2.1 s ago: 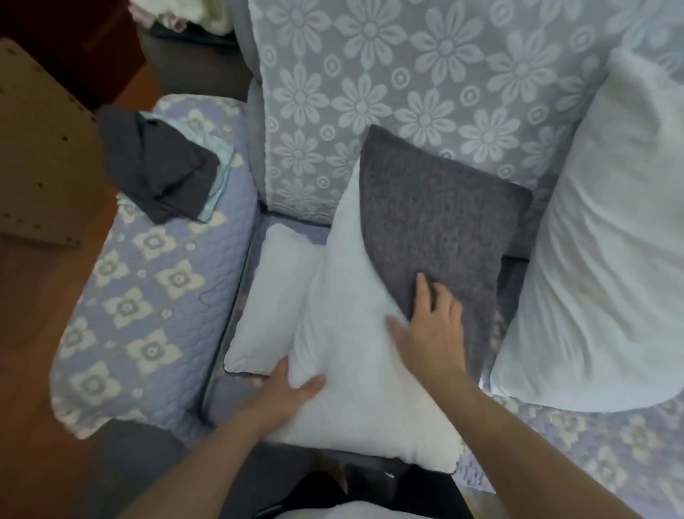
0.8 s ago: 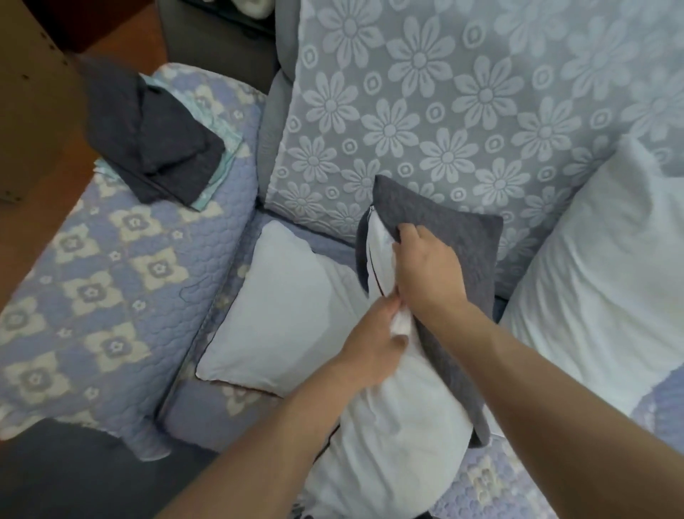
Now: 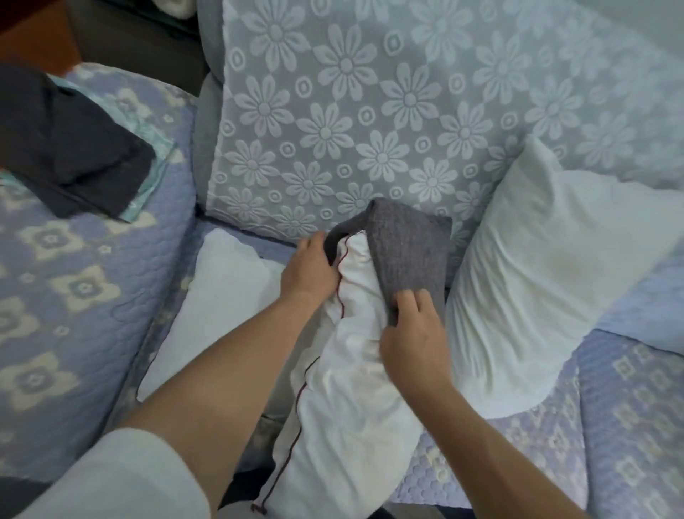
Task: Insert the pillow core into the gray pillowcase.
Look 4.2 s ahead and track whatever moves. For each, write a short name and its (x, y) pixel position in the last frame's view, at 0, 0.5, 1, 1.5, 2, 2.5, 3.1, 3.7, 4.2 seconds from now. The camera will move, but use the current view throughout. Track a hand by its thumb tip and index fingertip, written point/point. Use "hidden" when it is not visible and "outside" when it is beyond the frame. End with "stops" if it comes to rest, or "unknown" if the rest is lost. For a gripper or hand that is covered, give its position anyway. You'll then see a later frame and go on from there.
gray pillowcase: (406, 255) (420, 251) (375, 272) (365, 255) (383, 264) (371, 270) (353, 287) (467, 257) (417, 294)
white pillow core with red piping: (353, 396) (361, 381) (346, 410) (350, 405) (353, 403) (340, 418) (353, 426) (508, 409) (388, 490)
left hand: (342, 254)/(327, 240) (346, 219)/(344, 215) (302, 293)/(302, 298) (306, 267)/(304, 281) (330, 239)/(332, 249) (339, 311)/(307, 301) (308, 361)/(276, 347) (463, 397)/(416, 391) (401, 403)/(395, 346)
right hand: (405, 329)/(399, 317) (409, 326)/(404, 316) (389, 367)/(366, 343) (368, 323)/(361, 330) (324, 324)/(329, 315) (381, 378)/(371, 349) (415, 374)/(400, 376) (516, 313)/(488, 277) (427, 420)/(426, 367)

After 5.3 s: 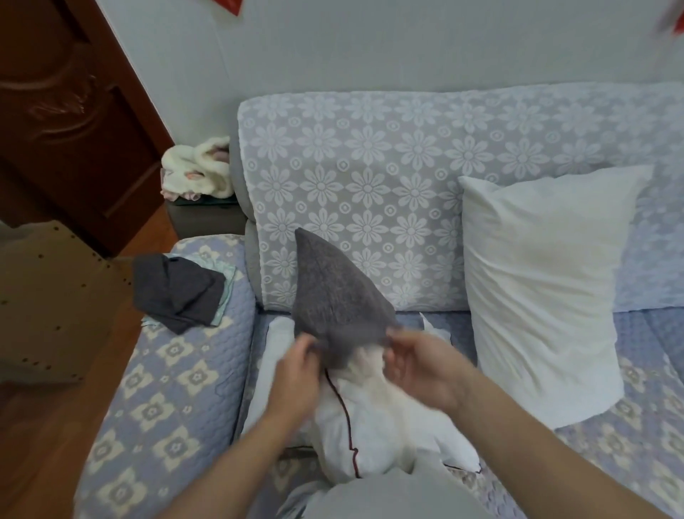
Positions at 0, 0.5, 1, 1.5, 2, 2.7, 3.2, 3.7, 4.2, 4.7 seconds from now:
gray pillowcase: (337, 300) (314, 271) (306, 259) (307, 260) (312, 251) (325, 267) (347, 289) (333, 266) stops
white pillow core with red piping: (363, 412) (351, 383) (350, 362) (349, 355) (352, 349) (358, 374) (372, 390) (357, 376) (360, 377) (368, 381)
left hand: (315, 348)/(326, 346) (266, 229)/(267, 223) (299, 297)/(294, 292) (274, 263)/(276, 266) (304, 275)/(303, 289) (345, 321)/(326, 310) (330, 379)/(338, 366) (317, 310)/(318, 283) (326, 311)/(322, 292) (355, 322)/(340, 318)
right hand: (380, 336)/(373, 329) (364, 335)/(351, 315) (345, 281)/(336, 263) (347, 260)/(342, 268) (357, 254)/(352, 254) (358, 282)/(356, 267) (382, 343)/(377, 339) (361, 326)/(356, 317) (377, 319)/(356, 301) (386, 300)/(376, 273)

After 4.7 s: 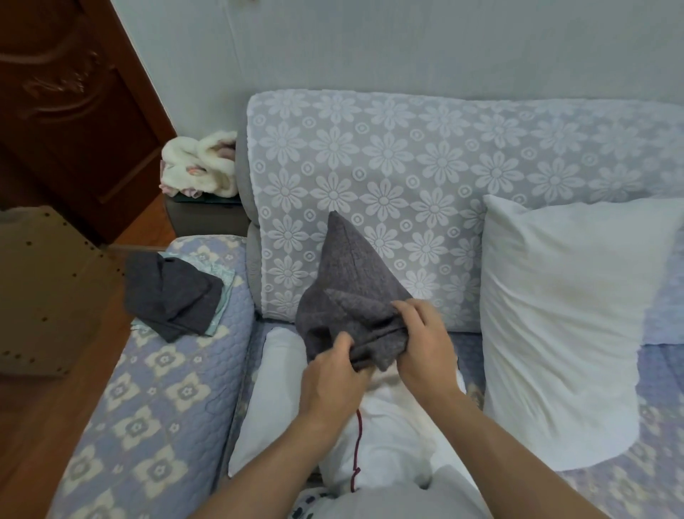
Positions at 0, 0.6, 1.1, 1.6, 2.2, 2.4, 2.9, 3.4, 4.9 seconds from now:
gray pillowcase: (351, 294) (358, 298) (353, 290) (354, 297) (352, 304) (354, 303) (352, 308) (333, 324) (346, 444)
white pillow core with red piping: (379, 433) (379, 442) (370, 436) (378, 440) (373, 449) (373, 443) (377, 444) (384, 448) (481, 401)
left hand: (368, 361)/(351, 356) (354, 379)/(354, 350) (343, 341)/(353, 324) (356, 369)/(351, 369) (346, 372)/(349, 352) (347, 377)/(357, 354) (353, 399)/(361, 398) (334, 444)/(356, 437) (401, 349)/(398, 329)
right hand: (403, 337)/(394, 306) (392, 354)/(387, 323) (383, 349)/(370, 324) (380, 350)/(370, 333) (357, 389)/(364, 364) (365, 379)/(366, 361) (374, 399)/(390, 396) (384, 392)/(377, 358) (501, 291)/(504, 285)

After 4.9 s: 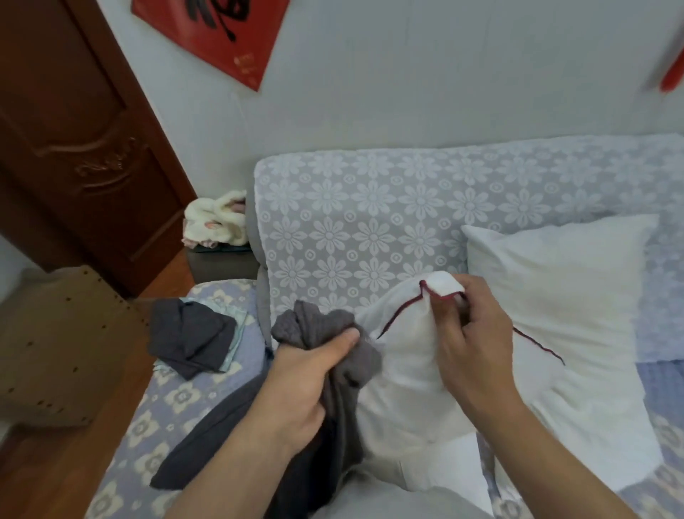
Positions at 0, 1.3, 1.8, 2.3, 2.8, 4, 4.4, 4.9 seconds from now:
gray pillowcase: (321, 417) (358, 209) (316, 273) (273, 353) (289, 352) (337, 347) (361, 348) (345, 363)
white pillow core with red piping: (422, 375) (466, 191) (432, 296) (417, 374) (409, 390) (421, 426) (442, 433) (484, 401)
left hand: (362, 340)/(360, 326) (377, 87)/(385, 78) (386, 173)/(392, 182) (356, 312)/(350, 293) (369, 312)/(383, 298) (380, 361)/(379, 363) (382, 383)/(394, 380) (394, 403)/(411, 392)
right hand: (431, 289)/(431, 283) (458, 36)/(446, 25) (407, 172)/(411, 172) (377, 298)/(386, 307) (388, 316)/(375, 315) (421, 359)/(438, 371) (436, 384)/(450, 392) (429, 408)/(429, 400)

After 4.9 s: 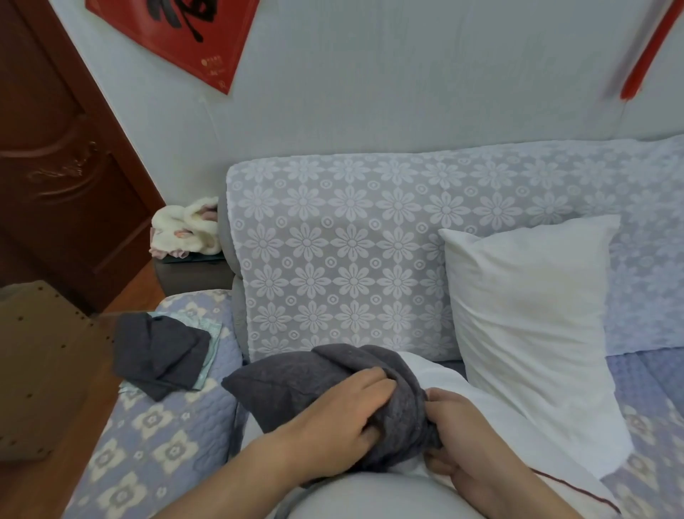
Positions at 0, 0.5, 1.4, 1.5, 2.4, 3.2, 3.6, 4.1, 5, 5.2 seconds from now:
gray pillowcase: (326, 380) (326, 386) (384, 395) (383, 400) (304, 371) (176, 300) (234, 306) (300, 290) (321, 276) (317, 275)
white pillow core with red piping: (470, 412) (472, 420) hidden hidden (388, 423) (304, 398) (315, 457) (334, 458) (339, 460) (352, 446)
left hand: (378, 420)/(396, 406) (383, 415)/(398, 401) (306, 354)/(313, 332) (303, 363)/(306, 345) (311, 384)/(296, 316) (230, 318)/(191, 286) (293, 355)/(250, 351) (319, 317)/(289, 319) (309, 278)/(300, 259) (320, 274)/(292, 253)
right hand: (415, 422)/(415, 414) (416, 410)/(427, 420) (508, 340)/(503, 364) (497, 350)/(496, 376) (385, 319)/(368, 321) (253, 200)/(221, 209) (264, 318)/(256, 314) (319, 302)/(300, 310) (326, 314)/(337, 327) (318, 309)/(323, 311)

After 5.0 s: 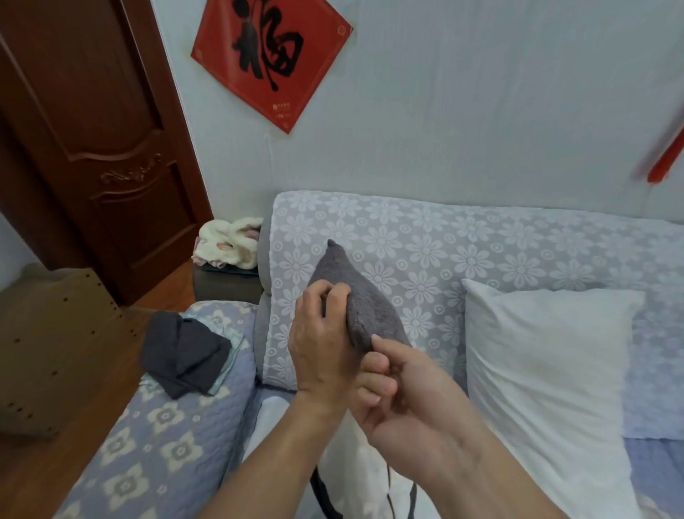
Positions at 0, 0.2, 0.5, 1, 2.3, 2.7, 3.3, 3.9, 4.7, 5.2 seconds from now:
gray pillowcase: (361, 305) (357, 303) (346, 307) (339, 312) (343, 366) (378, 344) (283, 418) (243, 478) (256, 513) (297, 327)
white pillow core with red piping: (358, 465) (369, 457) (351, 403) (337, 399) (385, 460) (402, 437) (348, 445) (278, 421) (239, 465) (279, 269)
left hand: (349, 305)/(342, 287) (356, 302)/(337, 281) (322, 319)/(330, 270) (320, 336)/(335, 306) (342, 348)/(359, 320) (383, 321)/(397, 285) (299, 397)/(296, 348) (160, 452)/(165, 426) outside (134, 294)/(133, 318)
right hand: (363, 337)/(373, 349) (357, 332)/(362, 334) (355, 503)/(350, 433) (333, 411)/(330, 369) (389, 332)/(366, 333) (436, 304)/(404, 300) (296, 373)/(285, 374) (389, 459)/(380, 450) (375, 419)/(387, 425) (453, 242)/(466, 271)

